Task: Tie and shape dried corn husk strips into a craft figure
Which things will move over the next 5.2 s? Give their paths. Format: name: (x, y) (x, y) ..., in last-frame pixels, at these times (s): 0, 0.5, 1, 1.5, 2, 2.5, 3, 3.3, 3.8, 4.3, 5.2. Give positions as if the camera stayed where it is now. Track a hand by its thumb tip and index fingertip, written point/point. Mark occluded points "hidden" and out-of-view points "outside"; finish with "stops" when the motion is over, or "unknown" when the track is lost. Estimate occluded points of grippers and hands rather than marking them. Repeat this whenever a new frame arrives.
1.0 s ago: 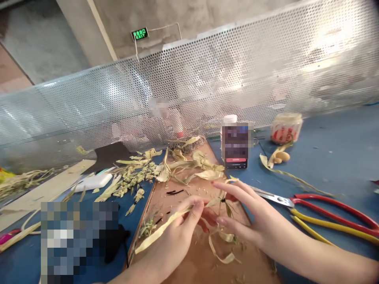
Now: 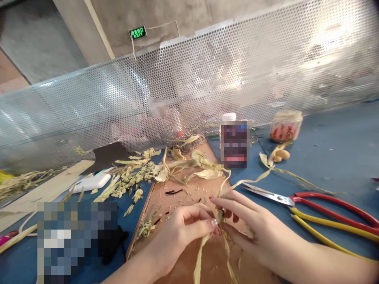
knotted corn husk figure: (220, 215) (218, 215) (214, 213) (213, 218) (211, 215) (214, 217) (214, 219) (213, 219) (214, 219) (215, 218) (228, 229)
left hand: (216, 222)/(217, 235) (222, 225)/(218, 233) (210, 211)/(210, 216) (209, 206)/(213, 210) (208, 205)/(209, 219) (209, 206)/(208, 221) (209, 208)/(207, 223) (208, 207)/(206, 223) (209, 208)/(206, 222) (217, 217)/(217, 221) (231, 243)/(224, 234)
right hand: (228, 222)/(208, 204) (218, 228)/(206, 208) (224, 219)/(208, 200) (226, 226)/(206, 201) (223, 222)/(208, 206) (224, 219)/(215, 221) (228, 223)/(223, 231) (230, 224)/(223, 231) (230, 223)/(223, 230) (228, 221)/(216, 216) (221, 218)/(223, 233)

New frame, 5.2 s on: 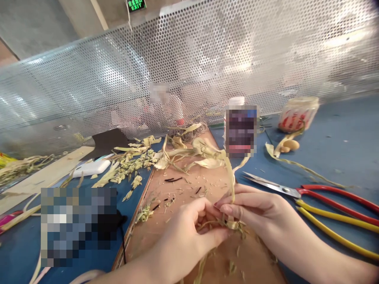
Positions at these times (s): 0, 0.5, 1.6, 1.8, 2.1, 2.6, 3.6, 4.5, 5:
knotted corn husk figure: (228, 219) (229, 220) (231, 223) (231, 223) (231, 224) (232, 224) (228, 192) (228, 207) (223, 209)
left hand: (231, 233)/(224, 223) (233, 231)/(227, 218) (237, 238)/(226, 215) (238, 240)/(226, 217) (239, 242)/(228, 219) (239, 242)/(227, 222) (190, 189)/(204, 185) (208, 198)/(206, 207) (225, 229)/(223, 230)
right hand: (222, 208)/(223, 223) (225, 201)/(228, 223) (225, 196)/(235, 224) (225, 198)/(235, 222) (225, 197)/(232, 219) (226, 195)/(246, 225) (237, 177)/(235, 185) (230, 188)/(230, 198) (226, 192)/(225, 201)

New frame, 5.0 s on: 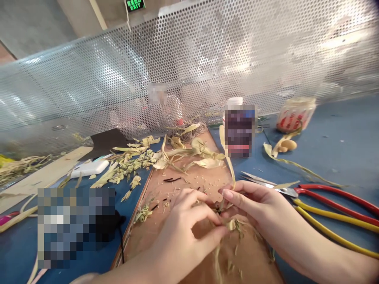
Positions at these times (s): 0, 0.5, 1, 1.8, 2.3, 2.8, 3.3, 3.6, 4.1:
knotted corn husk figure: (220, 209) (219, 209) (208, 195) (212, 204) (213, 200) (220, 202) (218, 202) stops
left hand: (223, 229)/(220, 229) (219, 219)/(215, 217) (203, 203)/(201, 208) (205, 209)/(208, 217) (210, 213)/(203, 209) (197, 193)/(206, 194) (221, 234)/(217, 229) (221, 222)/(210, 217) (223, 216)/(212, 214)
right hand: (223, 191)/(222, 201) (224, 190)/(223, 204) (251, 173)/(236, 163) (222, 203)/(226, 212) (222, 206)/(222, 218) (218, 211)/(225, 225) (220, 211)/(225, 224) (218, 210)/(223, 224) (216, 208)/(219, 214)

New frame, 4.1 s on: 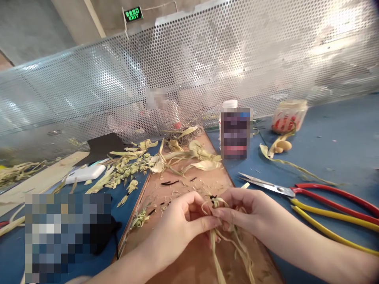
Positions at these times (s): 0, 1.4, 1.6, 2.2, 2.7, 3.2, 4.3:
knotted corn husk figure: (214, 202) (207, 199) (210, 202) (220, 218) (204, 195) (205, 197) (204, 200)
left hand: (222, 218)/(211, 217) (216, 211)/(215, 211) (219, 217)/(218, 218) (229, 237)/(229, 240) (211, 207)/(211, 205) (212, 207)/(210, 205) (213, 206)/(211, 212)
right hand: (214, 210)/(218, 217) (246, 194)/(236, 205) (240, 193)/(222, 190) (219, 195)/(219, 191) (241, 235)/(208, 215) (218, 247)/(197, 221) (219, 195)/(219, 206)

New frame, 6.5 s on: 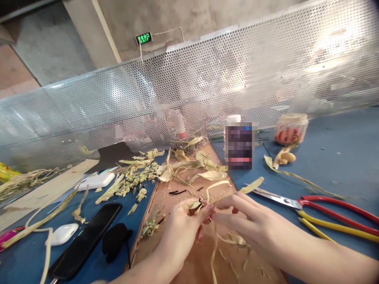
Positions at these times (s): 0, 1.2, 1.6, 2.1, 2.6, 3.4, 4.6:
knotted corn husk figure: (200, 205) (214, 206) (213, 208) (210, 205) (211, 204) (211, 211) (206, 198)
left hand: (217, 202)/(209, 218) (222, 210)/(223, 219) (226, 215)/(225, 221) (224, 216)/(218, 225) (222, 210)/(219, 219) (229, 217)/(227, 227) (210, 193)/(217, 200)
right hand: (233, 222)/(209, 223) (225, 203)/(231, 213) (224, 200)/(219, 203) (234, 182)/(225, 173) (226, 200)/(222, 208) (227, 220)/(217, 221) (233, 194)/(220, 184)

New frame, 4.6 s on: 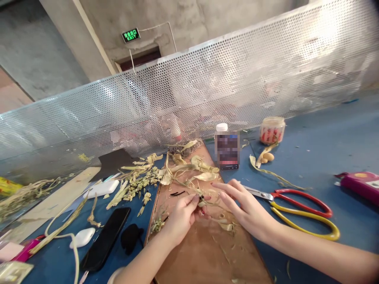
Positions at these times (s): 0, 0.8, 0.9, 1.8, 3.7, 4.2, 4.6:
knotted corn husk figure: (201, 200) (201, 195) (203, 194) (196, 188) (208, 204) stops
left hand: (204, 196)/(209, 200) (195, 191)/(193, 198) (192, 190)/(191, 197) (171, 185)/(174, 191) (201, 212)/(204, 212) (202, 209)/(205, 216) (202, 201)/(203, 209)
right hand: (221, 195)/(211, 187) (219, 204)/(211, 178) (221, 203)/(212, 176) (224, 194)/(218, 167) (221, 207)/(209, 185) (221, 207)/(211, 186) (222, 212)/(210, 187)

